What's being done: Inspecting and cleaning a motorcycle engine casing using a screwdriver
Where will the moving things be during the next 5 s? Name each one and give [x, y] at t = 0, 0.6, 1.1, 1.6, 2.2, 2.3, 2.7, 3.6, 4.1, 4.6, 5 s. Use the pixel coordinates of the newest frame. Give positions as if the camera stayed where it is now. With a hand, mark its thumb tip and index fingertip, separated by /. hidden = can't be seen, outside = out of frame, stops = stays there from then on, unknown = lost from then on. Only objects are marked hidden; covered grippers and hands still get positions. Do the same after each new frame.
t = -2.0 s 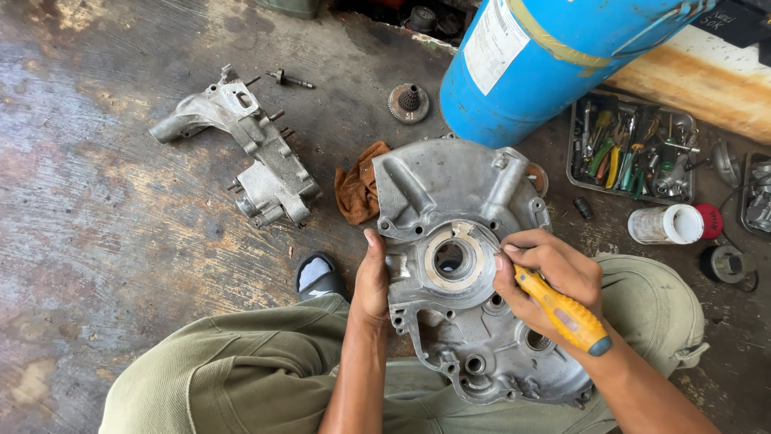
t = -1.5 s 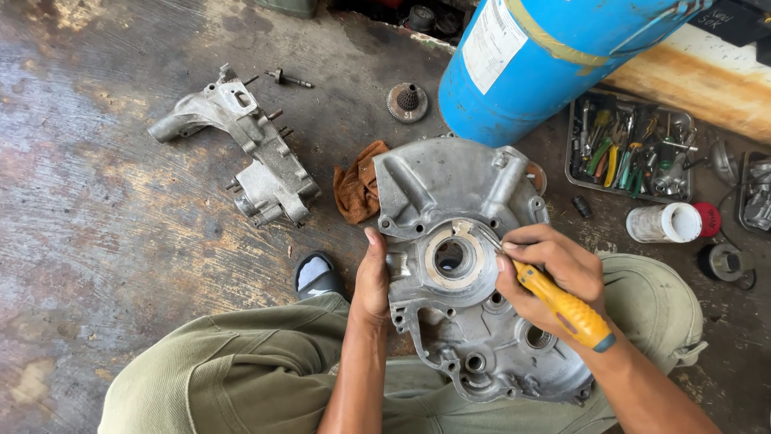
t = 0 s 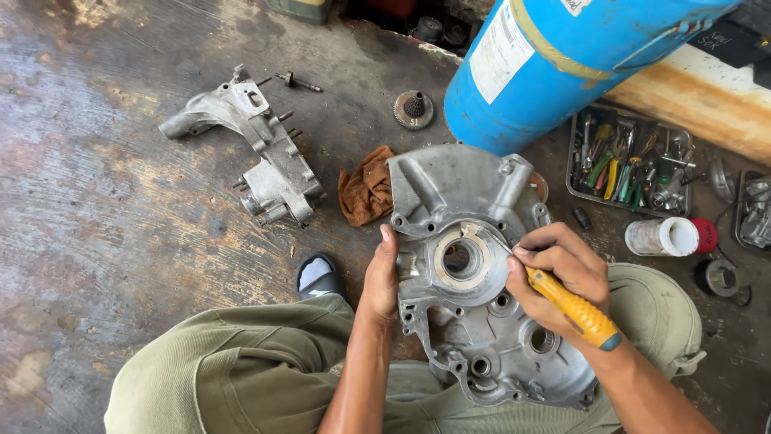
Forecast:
large gray metal engine casing: [487, 274] [487, 273] [486, 273] [484, 271] [471, 270] [469, 270] [468, 273] [463, 269] [469, 269] stops
yellow-handled screwdriver: [560, 298] [562, 288] [559, 282] [563, 285] [589, 288] [589, 288] [587, 286] [546, 314] [544, 303] [514, 294] [494, 280]
left hand: [391, 219]/[413, 222] [395, 211]/[414, 223] [393, 213]/[410, 221] [386, 219]/[402, 217] [364, 234]/[397, 220] [363, 235]/[395, 221] [360, 235]/[389, 230] [342, 225]/[382, 204] [343, 222]/[393, 206] [344, 223]/[406, 214] [343, 224]/[408, 216]
right hand: [510, 255]/[516, 261] [512, 250]/[517, 256] [507, 249]/[514, 252] [507, 254]/[513, 260] [525, 262]/[544, 252] [526, 263]/[551, 249] [525, 260]/[549, 254] [502, 298]/[518, 283] [489, 288]/[504, 275] [474, 293]/[491, 267] [460, 284]/[470, 257]

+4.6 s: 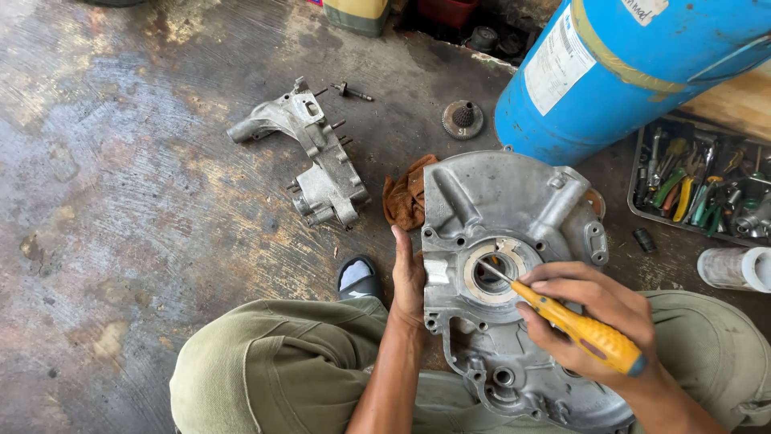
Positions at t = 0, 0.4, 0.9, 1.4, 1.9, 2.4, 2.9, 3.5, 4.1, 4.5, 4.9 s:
yellow-handled screwdriver: [566, 321] [545, 303] [554, 289] stops
right hand: [522, 314]/[542, 290] [508, 304]/[520, 278] [509, 292]/[527, 267] [510, 288]/[525, 263] [513, 287]/[528, 263] [509, 292]/[525, 267] stops

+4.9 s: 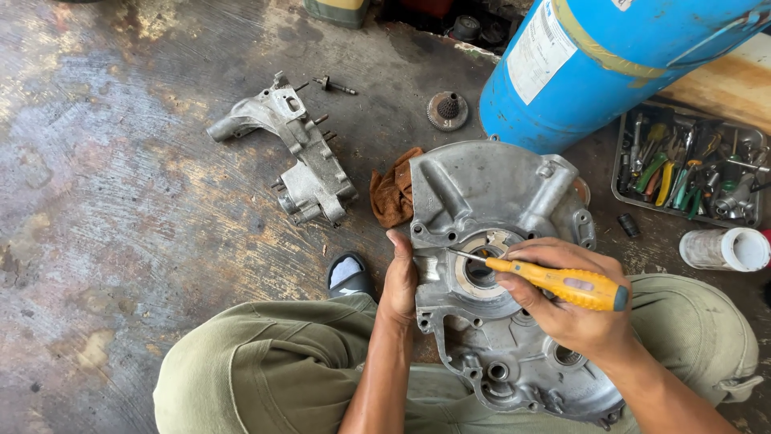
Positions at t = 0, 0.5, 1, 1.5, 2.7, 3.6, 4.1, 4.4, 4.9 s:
yellow-handled screwdriver: [543, 276] [546, 276] [547, 278] [597, 274] [650, 316] [634, 312] [611, 306] [610, 313] [586, 290]
left hand: [390, 237]/[435, 227] [391, 236]/[431, 224] [392, 237]/[431, 222] [388, 235]/[427, 217] [386, 238]/[424, 218] [387, 238]/[425, 219] [388, 239]/[423, 217] stops
right hand: [502, 286]/[514, 259] [503, 285]/[515, 258] [503, 288]/[518, 260] [559, 271]/[562, 256] [570, 287]/[578, 276] [547, 281]/[567, 268] [539, 276]/[558, 264] [548, 282]/[557, 267] [531, 277]/[552, 259]

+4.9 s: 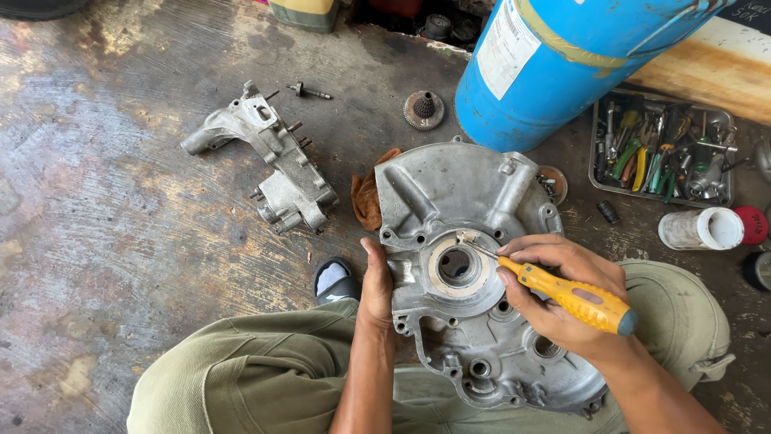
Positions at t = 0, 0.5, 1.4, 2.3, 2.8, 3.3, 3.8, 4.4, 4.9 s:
yellow-handled screwdriver: [554, 287] [549, 270] [505, 247] [508, 302] [502, 304] [492, 275] [497, 303] [513, 270] [497, 300]
left hand: [363, 245]/[395, 219] [364, 244]/[402, 220] [377, 243]/[410, 231] [379, 241]/[411, 225] [383, 240]/[420, 227] [385, 242]/[418, 231] [390, 238]/[426, 225] [395, 235]/[424, 231] [393, 237]/[433, 233]
right hand: [501, 276]/[519, 257] [494, 267]/[509, 244] [487, 251]/[531, 231] [499, 303]/[538, 339] [495, 318]/[518, 347] [476, 277]/[510, 275] [482, 315]/[504, 336] [489, 266]/[523, 267] [492, 307]/[515, 353]

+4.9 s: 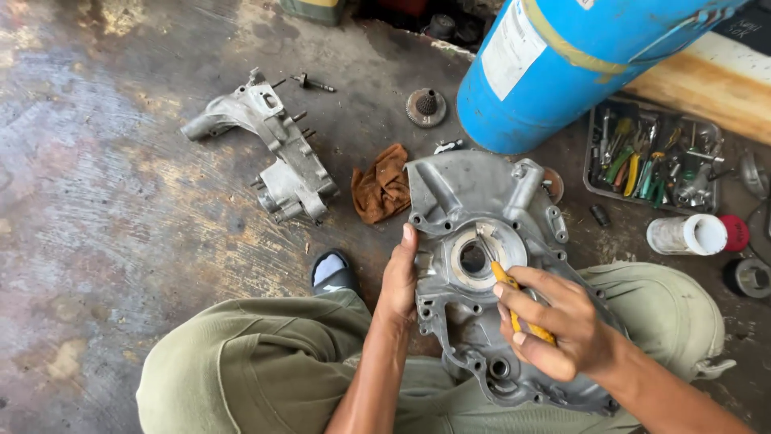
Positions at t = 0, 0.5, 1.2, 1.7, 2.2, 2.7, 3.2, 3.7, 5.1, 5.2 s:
large gray metal engine casing: [504, 277] [499, 275] [490, 272] [488, 264] [484, 266] [482, 267] [482, 273] [491, 275] stops
yellow-handled screwdriver: [511, 293] [566, 263] [601, 281] [600, 303] [590, 297] [583, 280] [605, 289] [585, 253] [543, 220] [545, 225]
left hand: [405, 231]/[441, 229] [397, 234]/[427, 222] [397, 261]/[411, 236] [411, 280]/[421, 239] [410, 267]/[420, 237] [407, 255]/[415, 233] [392, 249]/[411, 240] [397, 231]/[426, 218] [398, 231]/[432, 223] [399, 230]/[431, 222]
right hand: [503, 300]/[530, 342] [559, 273]/[621, 273] [591, 287]/[666, 292] [594, 315]/[667, 317] [575, 297]/[620, 288] [563, 287]/[646, 297] [590, 292]/[641, 265] [570, 259]/[632, 239] [523, 233]/[563, 193] [525, 237]/[567, 203]

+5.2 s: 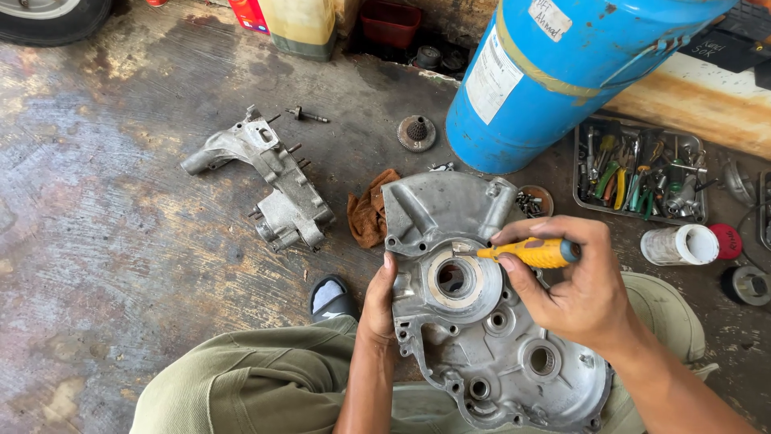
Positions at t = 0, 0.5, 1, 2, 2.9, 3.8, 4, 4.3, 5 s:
large gray metal engine casing: [482, 301] [484, 300] [483, 299] [497, 305] [495, 307] [482, 312] [480, 311] [476, 306] [511, 293]
yellow-handled screwdriver: [524, 252] [514, 221] [490, 239] [475, 302] [472, 322] [639, 242] [620, 217] [603, 217] [632, 278]
left hand: [388, 257]/[421, 247] [387, 258]/[420, 249] [380, 254]/[415, 243] [418, 270]/[436, 272] [419, 281]/[434, 284] [387, 276]/[406, 266] [380, 273]/[405, 266] [385, 273]/[403, 274] [444, 272]/[443, 246]
right hand: [506, 264]/[543, 231] [497, 228]/[522, 193] [505, 191]/[499, 240] [492, 383]/[498, 383] [438, 407]/[479, 409] [684, 271]/[701, 229] [638, 235]/[684, 203] [620, 221]/[660, 211] [629, 269]/[691, 248]

